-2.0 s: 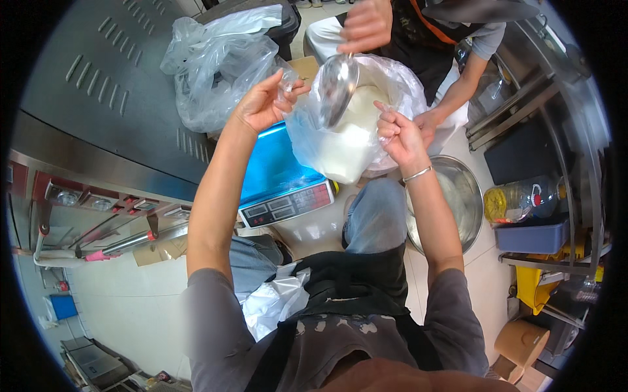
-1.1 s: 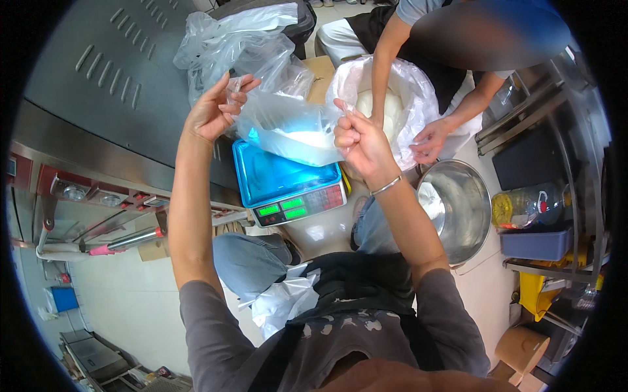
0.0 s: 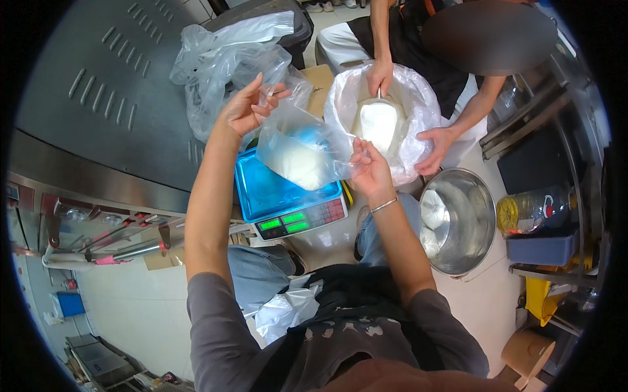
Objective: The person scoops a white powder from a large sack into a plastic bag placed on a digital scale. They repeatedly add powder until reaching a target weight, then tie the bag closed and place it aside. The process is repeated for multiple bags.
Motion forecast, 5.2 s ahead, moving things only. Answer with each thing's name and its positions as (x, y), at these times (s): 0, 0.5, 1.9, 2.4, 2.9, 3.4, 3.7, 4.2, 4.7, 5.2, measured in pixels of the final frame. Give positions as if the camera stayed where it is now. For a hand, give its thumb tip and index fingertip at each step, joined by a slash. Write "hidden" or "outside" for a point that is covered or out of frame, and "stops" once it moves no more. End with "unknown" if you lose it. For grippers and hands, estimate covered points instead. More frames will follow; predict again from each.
left hand: (260, 75)/(283, 86) (272, 70)/(295, 85) (240, 86)/(271, 98) (249, 80)/(278, 94) (251, 79)/(281, 93) (250, 79)/(280, 93) (250, 79)/(279, 94) (250, 79)/(279, 93) (252, 79)/(282, 92) (256, 77)/(285, 92)
right hand: (369, 143)/(361, 140) (375, 145)/(368, 135) (362, 144)/(348, 132) (361, 153)/(355, 139) (362, 154)/(357, 140) (362, 155)/(356, 141) (363, 154)/(357, 140) (361, 154)/(356, 139) (363, 155)/(358, 140) (368, 152)/(362, 136)

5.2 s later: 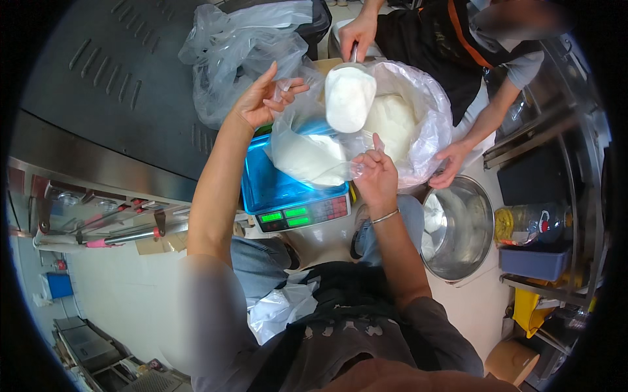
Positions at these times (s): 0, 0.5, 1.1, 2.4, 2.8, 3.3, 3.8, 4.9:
small clear plastic bag of white powder: (311, 150) (310, 146) (289, 152) (288, 161) stops
left hand: (272, 62)/(301, 82) (254, 71)/(287, 86) (214, 90)/(247, 94) (220, 127)/(227, 140) (204, 130)/(214, 143) (198, 131)/(210, 144) (197, 133)/(208, 143) (246, 130)/(231, 116)
right hand: (380, 151)/(375, 134) (371, 145)/(366, 126) (338, 122)/(328, 107) (339, 126)/(341, 122) (356, 131)/(354, 127) (365, 142)/(361, 136) (369, 151)/(364, 147) (339, 133)/(345, 117)

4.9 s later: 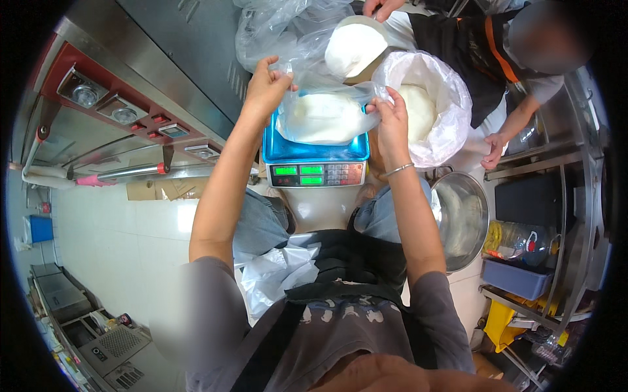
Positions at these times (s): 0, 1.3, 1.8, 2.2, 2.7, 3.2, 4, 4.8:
small clear plastic bag of white powder: (324, 113) (320, 118) (322, 115) (324, 113) (319, 111) (307, 119) (306, 124) (312, 121)
metal scoop: (355, 48) (355, 48) (355, 48) (355, 48) (369, 60) (340, 112) (348, 109) (357, 107)
left hand: (291, 75)/(276, 60) (289, 62)/(288, 67) (286, 75)/(277, 68) (297, 89)/(283, 71) (284, 74)/(281, 68) (287, 68)/(289, 67) (291, 64)/(298, 66) (289, 63)/(294, 65)
right hand: (377, 100)/(384, 89) (382, 98)/(379, 87) (426, 91)/(429, 81) (438, 53)/(429, 43) (421, 69)/(422, 51) (379, 103)/(383, 105) (382, 119)/(387, 112) (391, 125)/(391, 118)

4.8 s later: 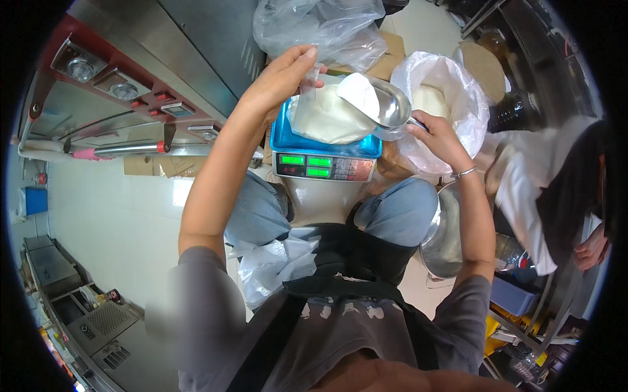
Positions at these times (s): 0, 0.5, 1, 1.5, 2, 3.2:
small clear plastic bag of white powder: (331, 114) (333, 114) (330, 112) (326, 117) (330, 116) (347, 112)
metal scoop: (376, 103) (354, 94) (368, 114) (354, 109) (366, 106) (446, 107)
right hand: (411, 128)/(411, 120) (393, 124)/(391, 113) (402, 128)/(405, 120) (390, 128)/(390, 120) (400, 131)/(400, 121) (462, 125)/(462, 122)

